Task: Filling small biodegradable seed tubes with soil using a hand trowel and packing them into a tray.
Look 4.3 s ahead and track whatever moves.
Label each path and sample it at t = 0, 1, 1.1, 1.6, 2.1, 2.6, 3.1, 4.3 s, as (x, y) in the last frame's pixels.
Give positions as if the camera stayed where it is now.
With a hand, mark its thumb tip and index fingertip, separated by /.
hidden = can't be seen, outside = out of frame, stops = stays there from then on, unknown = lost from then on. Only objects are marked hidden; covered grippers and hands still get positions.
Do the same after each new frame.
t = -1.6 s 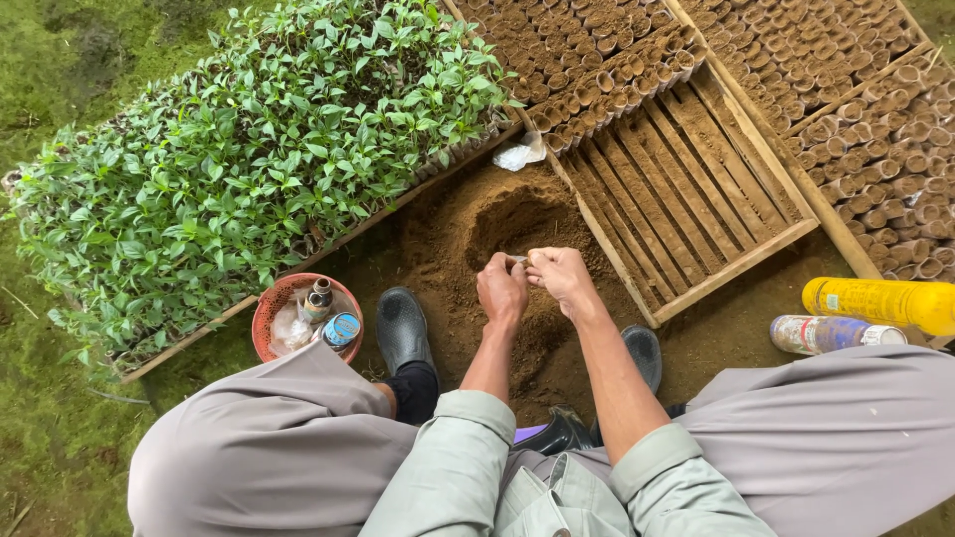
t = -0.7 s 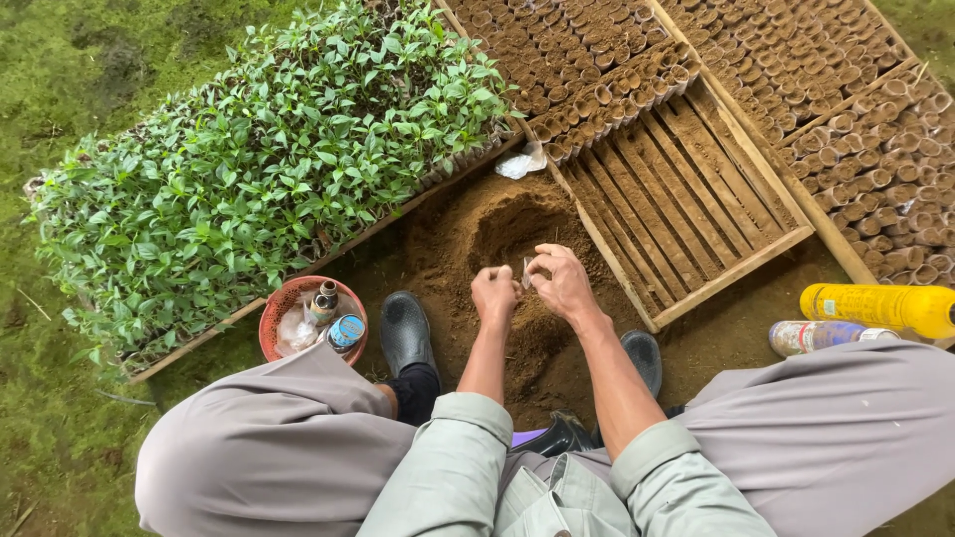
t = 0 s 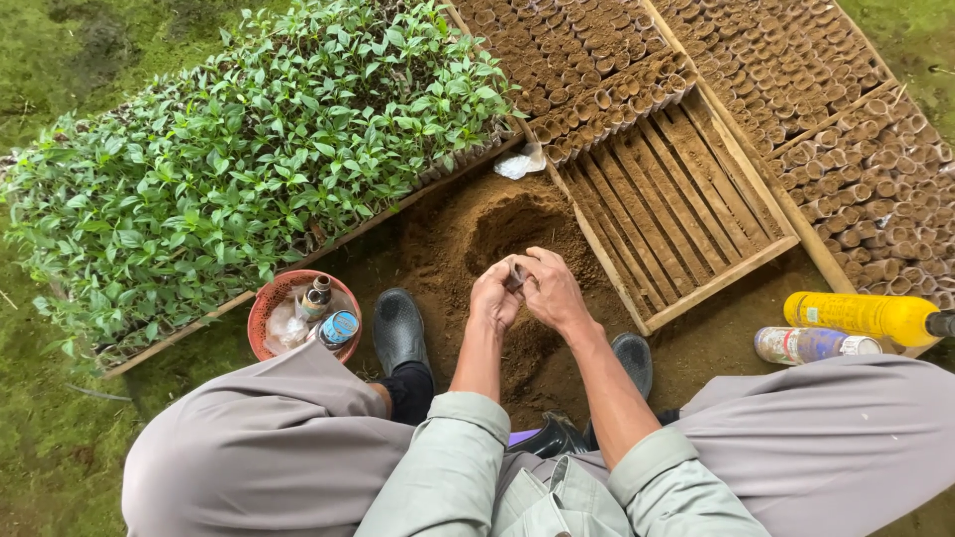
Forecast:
right hand: (531, 283)/(514, 263) (522, 311)/(526, 310) (530, 308)/(525, 306) (541, 260)/(538, 255) (535, 264)/(531, 257) (534, 266)/(532, 257) (535, 264)/(531, 257) (527, 278)/(525, 274)

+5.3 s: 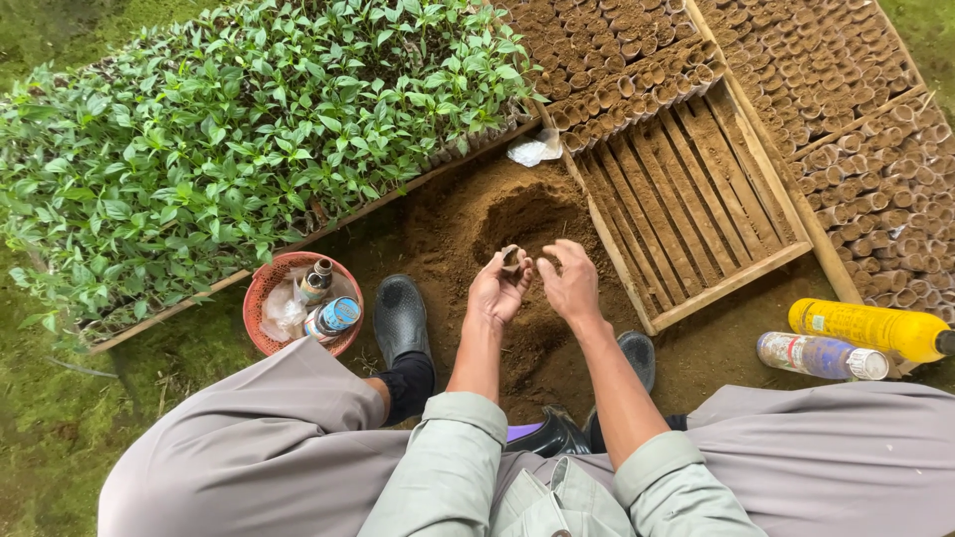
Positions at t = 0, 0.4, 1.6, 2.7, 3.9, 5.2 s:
right hand: (542, 259)/(543, 248) (517, 311)/(531, 285) (533, 260)/(540, 272) (536, 266)/(527, 254) (531, 255)/(526, 245) (543, 281)/(542, 275)

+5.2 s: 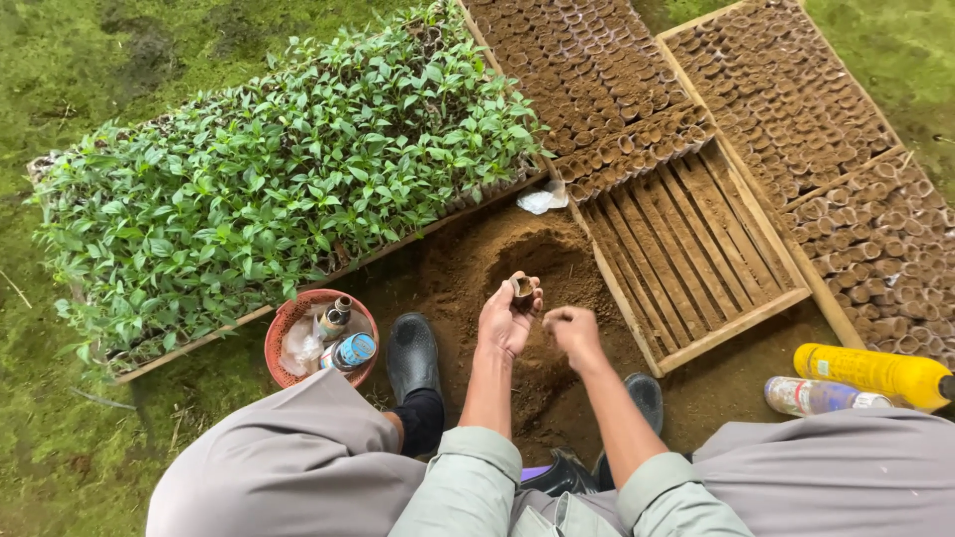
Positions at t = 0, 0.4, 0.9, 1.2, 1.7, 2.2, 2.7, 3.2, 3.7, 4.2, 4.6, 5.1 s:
small soil-filled seed tube: (522, 292) (538, 295) (552, 295) (550, 295) (549, 294) (554, 292) (551, 294) (553, 291) (536, 294) (520, 293) stops
left hand: (503, 281)/(518, 273) (520, 284)/(531, 275) (539, 285)/(549, 275) (536, 286)/(548, 277) (530, 286)/(542, 286) (535, 284)/(547, 282) (534, 286)/(544, 288) (541, 279)/(549, 276) (520, 282)/(532, 283) (502, 281)/(514, 282) stops
right hand: (547, 323)/(546, 317) (562, 282)/(558, 275) (563, 289)/(555, 281) (564, 294)/(556, 287) (567, 300)/(553, 287) (558, 305)/(556, 293) (559, 304)/(554, 299) (569, 303)/(557, 283) (570, 301)/(565, 279) (528, 351)/(537, 323) (543, 359)/(539, 350) (558, 304)/(558, 298)

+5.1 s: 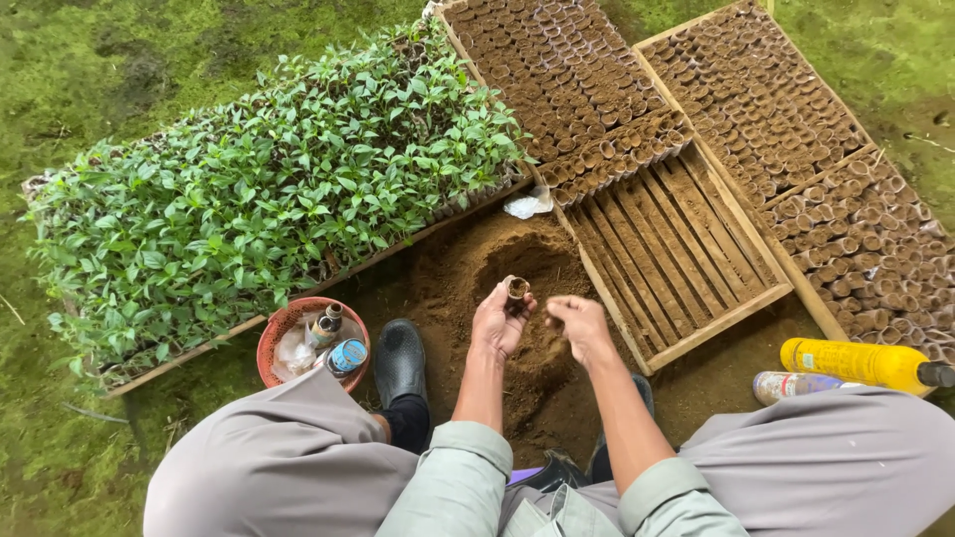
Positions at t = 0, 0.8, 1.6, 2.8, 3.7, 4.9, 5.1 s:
small soil-filled seed tube: (516, 294) (519, 290) (515, 291) (525, 295) (535, 291) (589, 261) (591, 240)
left hand: (500, 284)/(510, 278) (505, 281)/(514, 274) (496, 280)/(509, 275) (508, 283)/(517, 276) (519, 280)/(528, 272) (568, 252)/(577, 258) (570, 239)/(574, 248)
right hand: (550, 304)/(551, 298) (536, 289)/(537, 276) (540, 295)/(551, 289) (531, 291)/(531, 279) (529, 285)/(544, 276) (598, 252)/(597, 248) (596, 232)/(596, 229)

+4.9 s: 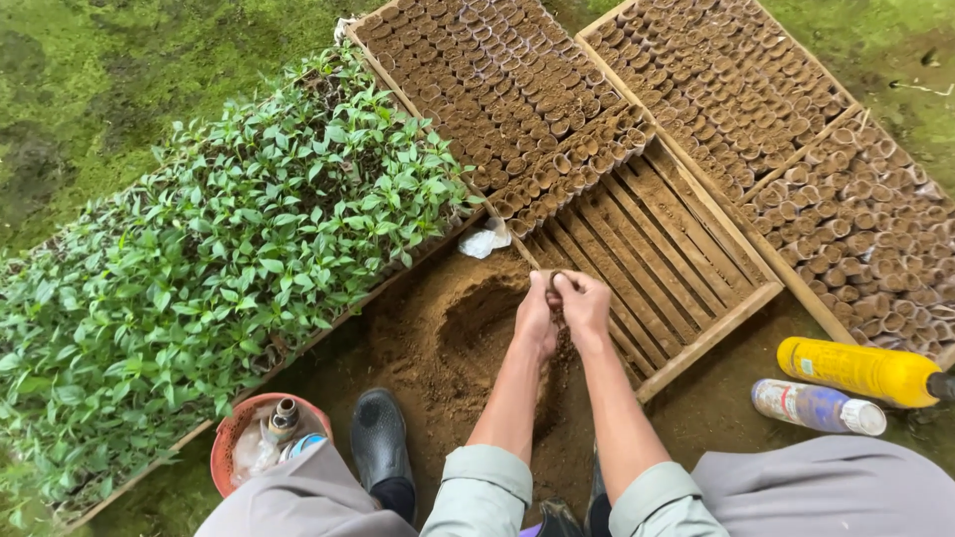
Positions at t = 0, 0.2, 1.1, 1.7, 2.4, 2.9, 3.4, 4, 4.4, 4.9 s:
small soil-filled seed tube: (552, 286) (552, 258) (524, 234) stops
small translucent plastic sleeve: hidden hidden hidden hidden hidden hidden hidden hidden (453, 245) (473, 265)
left hand: (530, 277)/(541, 279) (530, 262)/(538, 267) (522, 273)/(521, 276) (484, 284)/(490, 284) (478, 287)/(483, 286) (474, 284)/(480, 282) (481, 265)/(491, 271) (481, 251)/(486, 258) (456, 254)/(460, 254) (472, 270)/(475, 276)
right hand: (559, 278)/(559, 272) (555, 253)/(556, 247) (525, 237)/(528, 231) (494, 246)/(496, 253) (485, 246)/(483, 246) (497, 229)/(494, 239) (511, 227)/(506, 238) (498, 236)/(495, 246) (502, 238)/(498, 239) (497, 248)/(494, 247)

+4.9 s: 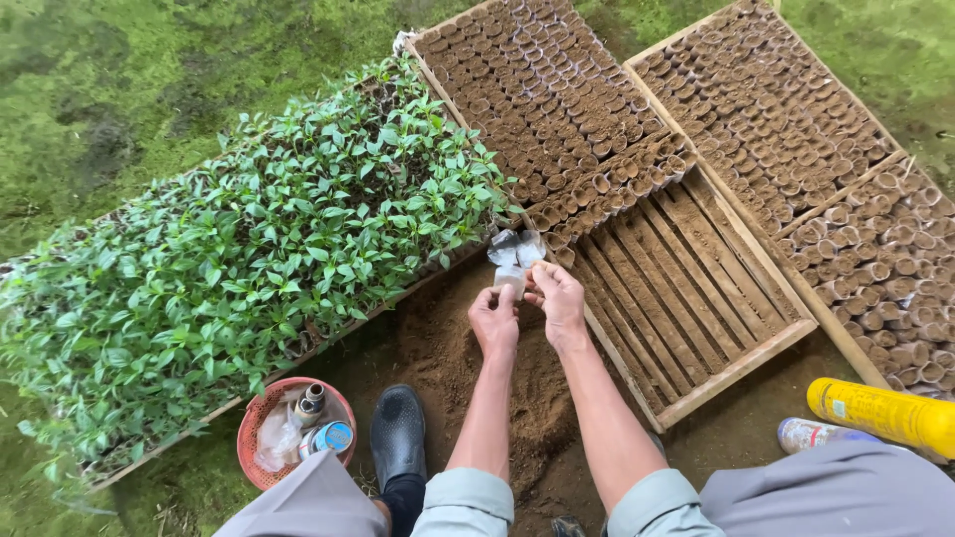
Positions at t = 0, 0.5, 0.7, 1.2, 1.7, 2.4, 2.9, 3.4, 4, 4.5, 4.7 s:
small translucent plastic sleeve: (510, 280) (522, 325) (522, 340) (533, 352) (527, 350) (535, 349) (536, 351) (531, 354) stops
left hand: (508, 285)/(512, 291) (526, 323)/(523, 335) (530, 336)/(528, 351) (535, 359)/(540, 366) (540, 365)/(541, 371) (512, 346)/(517, 350) (528, 339)/(533, 342) (523, 342)/(523, 346) (535, 370)/(524, 341) (529, 360)/(528, 349) (528, 360)/(530, 354)
right hand: (536, 265)/(532, 265) (532, 336)/(529, 327) (532, 350)/(525, 342) (533, 355)/(534, 355) (540, 355)/(539, 356) (548, 351)/(544, 348) (544, 354)/(539, 351) (539, 359)/(538, 352) (535, 350)/(535, 346) (530, 358)/(533, 353) (529, 357)/(531, 351)

